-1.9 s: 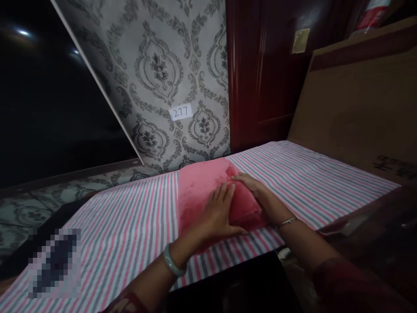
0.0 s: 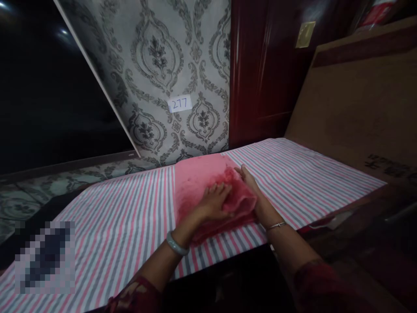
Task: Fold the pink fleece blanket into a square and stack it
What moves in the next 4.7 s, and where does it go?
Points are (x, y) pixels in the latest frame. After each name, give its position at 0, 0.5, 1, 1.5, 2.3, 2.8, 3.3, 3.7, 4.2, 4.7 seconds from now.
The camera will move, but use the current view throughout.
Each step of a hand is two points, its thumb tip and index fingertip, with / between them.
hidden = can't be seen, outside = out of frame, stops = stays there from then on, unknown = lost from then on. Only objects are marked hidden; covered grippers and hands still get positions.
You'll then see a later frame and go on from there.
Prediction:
pink fleece blanket: (208, 193) (209, 195) (215, 192) (218, 192) (190, 204) (186, 215) (166, 224) (169, 152) (196, 198) (197, 198)
left hand: (234, 215)/(232, 191) (184, 176)/(179, 172) (193, 179)/(181, 175) (195, 180)/(182, 176) (216, 251)/(222, 234) (172, 263)/(170, 237) unknown
right hand: (234, 166)/(225, 170) (226, 173)/(222, 158) (242, 176)/(240, 167) (245, 182)/(241, 172) (221, 210)/(226, 191) (232, 173)/(227, 176) (238, 151)/(232, 146) (241, 139)/(240, 128) (241, 201)/(242, 192) (240, 198)/(244, 182)

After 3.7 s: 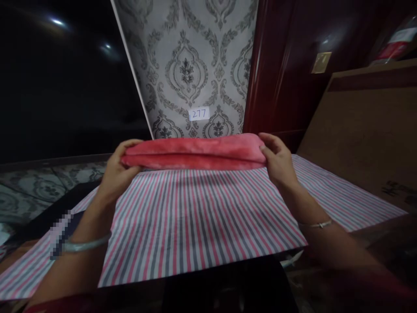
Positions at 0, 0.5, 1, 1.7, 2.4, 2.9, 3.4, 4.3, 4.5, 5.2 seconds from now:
pink fleece blanket: (194, 153) (208, 199) (208, 199) (206, 203) (206, 204) (207, 204) (209, 206) (205, 198) (206, 198) (208, 206)
left hand: (150, 164)/(141, 145) (164, 230)/(169, 211) (170, 223)/(175, 208) (195, 184)/(190, 176) (195, 184)/(189, 176) (191, 182)/(184, 176) (191, 183)/(184, 177) (173, 202)/(165, 197) (172, 201)/(162, 194) (199, 207)/(197, 190)
right hand: (258, 149)/(257, 139) (250, 207)/(251, 200) (250, 205)/(254, 191) (216, 181)/(219, 174) (217, 182)/(219, 175) (216, 181)/(219, 174) (217, 182)/(219, 175) (242, 198)/(245, 192) (242, 196)/(245, 186) (220, 203)/(218, 189)

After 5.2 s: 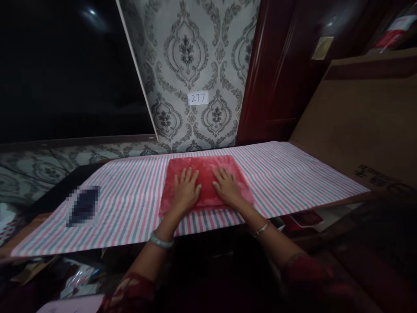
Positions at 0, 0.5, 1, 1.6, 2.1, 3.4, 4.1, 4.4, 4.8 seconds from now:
pink fleece blanket: (205, 183) (204, 183) (204, 183) (204, 184) (205, 186) (205, 192) stops
left hand: (197, 184)/(195, 171) (205, 193)/(204, 181) (205, 192)/(203, 181) (167, 189)/(162, 186) (168, 193)/(156, 184) (199, 186)/(194, 175) (195, 170)/(189, 163) stops
right hand: (216, 181)/(214, 169) (210, 190)/(208, 179) (209, 189)/(208, 178) (243, 185)/(245, 180) (242, 186)/(245, 177) (207, 185)/(206, 174) (210, 169)/(212, 161) stops

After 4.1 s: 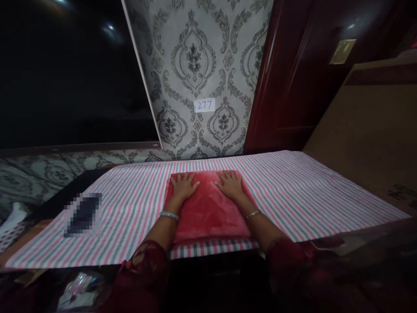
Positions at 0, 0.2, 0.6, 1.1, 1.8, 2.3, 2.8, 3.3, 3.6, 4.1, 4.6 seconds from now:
pink fleece blanket: (208, 205) (210, 207) (209, 204) (210, 203) (209, 204) (209, 203) (209, 202) (207, 204) (211, 197) (207, 215) (206, 211)
left hand: (199, 180)/(193, 172) (199, 183)/(194, 176) (199, 183)/(194, 174) (206, 215)/(203, 195) (208, 219)/(204, 201) (189, 237)/(191, 217) (188, 239)/(190, 218) (167, 233)/(179, 220) (163, 211)/(172, 197) (162, 158)/(162, 155) (196, 187)/(193, 175)
right hand: (215, 180)/(217, 171) (216, 182)/(218, 174) (215, 182)/(218, 174) (215, 213)/(214, 197) (215, 216)/(214, 201) (238, 237)/(232, 217) (240, 236)/(234, 216) (260, 233)/(248, 213) (266, 215)/(255, 199) (251, 149)/(248, 147) (213, 185)/(214, 172)

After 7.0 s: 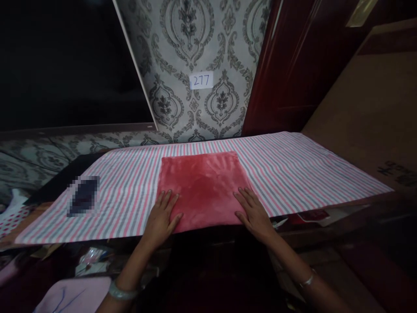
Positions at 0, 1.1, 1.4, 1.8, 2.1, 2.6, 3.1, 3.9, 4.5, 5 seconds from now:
pink fleece blanket: (205, 190) (203, 192) (203, 188) (204, 185) (199, 140) (207, 185) (206, 183) (205, 186) stops
left hand: (180, 214)/(177, 196) (171, 165)/(166, 166) (168, 164)/(170, 162) (159, 154)/(162, 152) (143, 119)/(139, 107) (155, 208)/(162, 200) (189, 207)/(189, 193) (200, 168)/(194, 159) (212, 163)/(211, 157) (187, 162)/(181, 157)
right hand: (237, 211)/(233, 194) (232, 163)/(231, 168) (235, 162)/(232, 163) (242, 151)/(240, 153) (253, 120)/(254, 115) (258, 188)/(254, 187) (231, 194)/(227, 183) (212, 164)/(214, 157) stops

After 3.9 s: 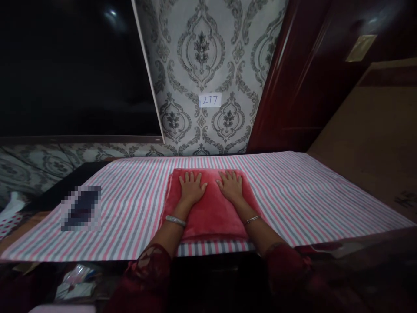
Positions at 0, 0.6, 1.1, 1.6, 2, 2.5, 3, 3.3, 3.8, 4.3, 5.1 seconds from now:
left hand: (205, 184)/(199, 174) (218, 180)/(217, 173) (193, 177)/(187, 171) (195, 184)/(189, 175) (211, 217)/(209, 199) (198, 217)/(197, 201) (211, 231)/(211, 210) (220, 242)/(220, 220) (203, 231)/(205, 214) (198, 193)/(195, 181) (196, 180)/(190, 172)
right hand: (218, 181)/(220, 173) (219, 182)/(220, 173) (219, 181)/(220, 172) (220, 187)/(220, 177) (222, 208)/(221, 195) (232, 217)/(230, 202) (233, 224)/(228, 209) (227, 235)/(222, 218) (239, 233)/(234, 216) (232, 187)/(233, 174) (226, 177)/(229, 170)

